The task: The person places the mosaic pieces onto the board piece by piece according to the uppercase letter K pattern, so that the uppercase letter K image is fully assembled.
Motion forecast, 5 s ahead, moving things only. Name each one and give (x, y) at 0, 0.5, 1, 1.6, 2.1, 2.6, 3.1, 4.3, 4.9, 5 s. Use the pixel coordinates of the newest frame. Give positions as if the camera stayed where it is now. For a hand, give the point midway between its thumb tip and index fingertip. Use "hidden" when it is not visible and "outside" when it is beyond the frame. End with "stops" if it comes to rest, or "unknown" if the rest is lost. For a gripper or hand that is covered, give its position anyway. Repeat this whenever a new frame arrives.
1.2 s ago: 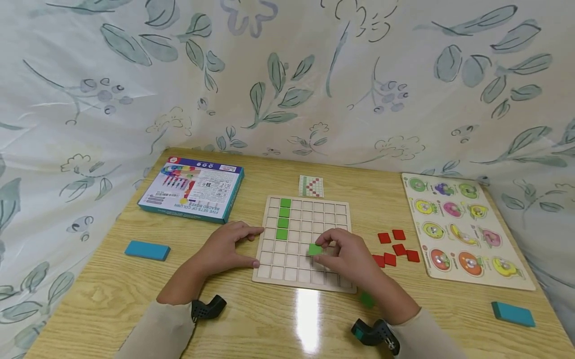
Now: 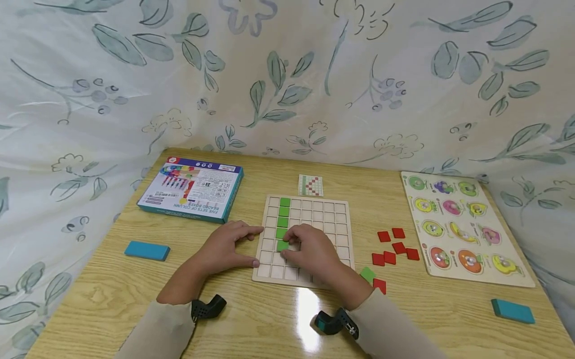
green square tile: (367, 274) (367, 274) (367, 274) (367, 274) (367, 274) (367, 274) (367, 274) (367, 272) (355, 262) (349, 261)
right hand: (285, 249) (282, 249) (282, 249) (291, 251) (323, 258) (352, 267) (369, 273) (373, 269) (359, 259) (354, 258)

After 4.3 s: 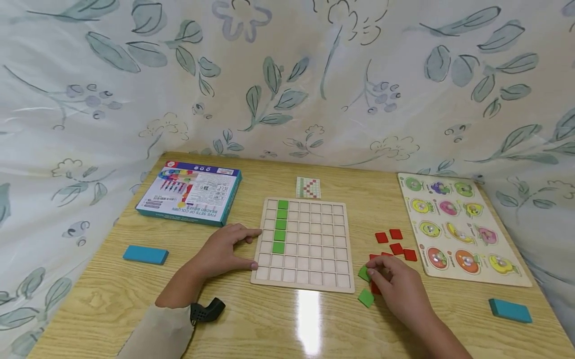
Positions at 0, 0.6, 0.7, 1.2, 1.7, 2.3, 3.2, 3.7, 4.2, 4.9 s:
green square tile: (364, 273) (352, 264) (346, 263) (318, 259) (294, 254) (278, 257) stops
right hand: (370, 270) (357, 260) (351, 260) (322, 256) (297, 250) (279, 255) (276, 264) (278, 264) (295, 267) (336, 288)

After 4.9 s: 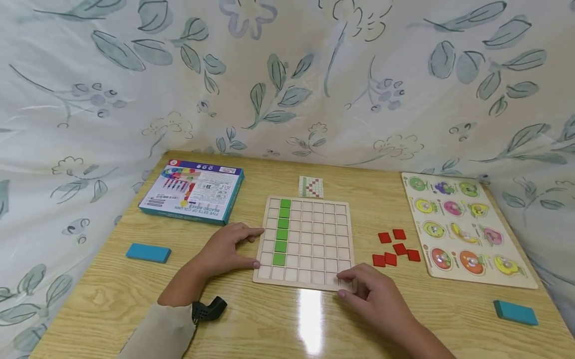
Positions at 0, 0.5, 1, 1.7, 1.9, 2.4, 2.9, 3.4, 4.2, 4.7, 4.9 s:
green square tile: hidden (369, 297) (369, 299) (368, 308) (370, 308) (374, 308) (374, 307) (363, 300) (325, 276) (298, 272) (287, 271)
right hand: (338, 288) (357, 297) (365, 301) (367, 301) (369, 302) (373, 314) (373, 313) (363, 305) (325, 281) (299, 276) (289, 276)

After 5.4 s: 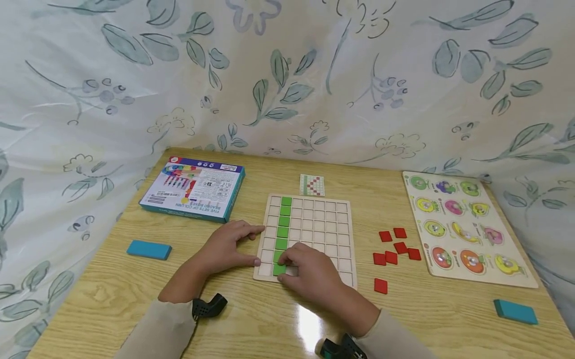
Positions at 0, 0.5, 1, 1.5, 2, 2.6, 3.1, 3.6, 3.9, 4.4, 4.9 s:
red square tile: (380, 286) (380, 286) (380, 286) (380, 286) (380, 286) (380, 286) (380, 286) (381, 285) (379, 282) (365, 258) (342, 226)
right hand: (281, 273) (279, 275) (279, 276) (286, 280) (315, 284) (365, 287) (381, 288) (380, 288) (379, 284) (364, 260) (343, 228)

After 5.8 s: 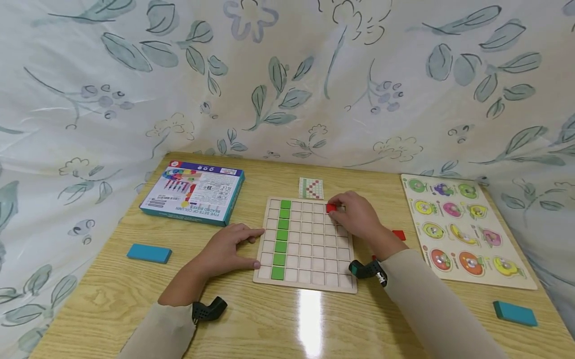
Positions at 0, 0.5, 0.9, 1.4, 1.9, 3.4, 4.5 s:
red square tile: (399, 235) (399, 235) (399, 235) (399, 235) hidden (397, 232) (367, 216)
right hand: (332, 209) (330, 209) (331, 209) (340, 212) (365, 222) (398, 234) (372, 214)

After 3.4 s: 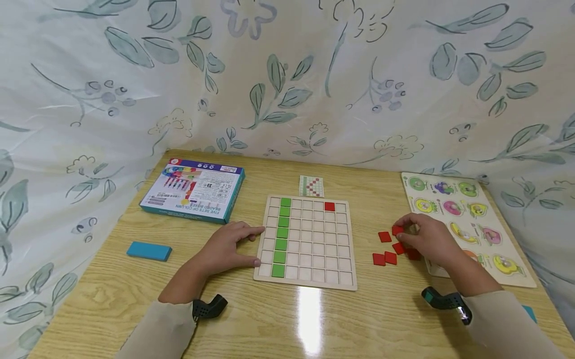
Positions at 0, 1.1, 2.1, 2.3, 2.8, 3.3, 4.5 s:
red square tile: (397, 230) (368, 215) (324, 213) (320, 212) stops
right hand: (398, 233) (372, 212) (328, 209) (324, 208) (321, 210) (318, 215) (346, 225)

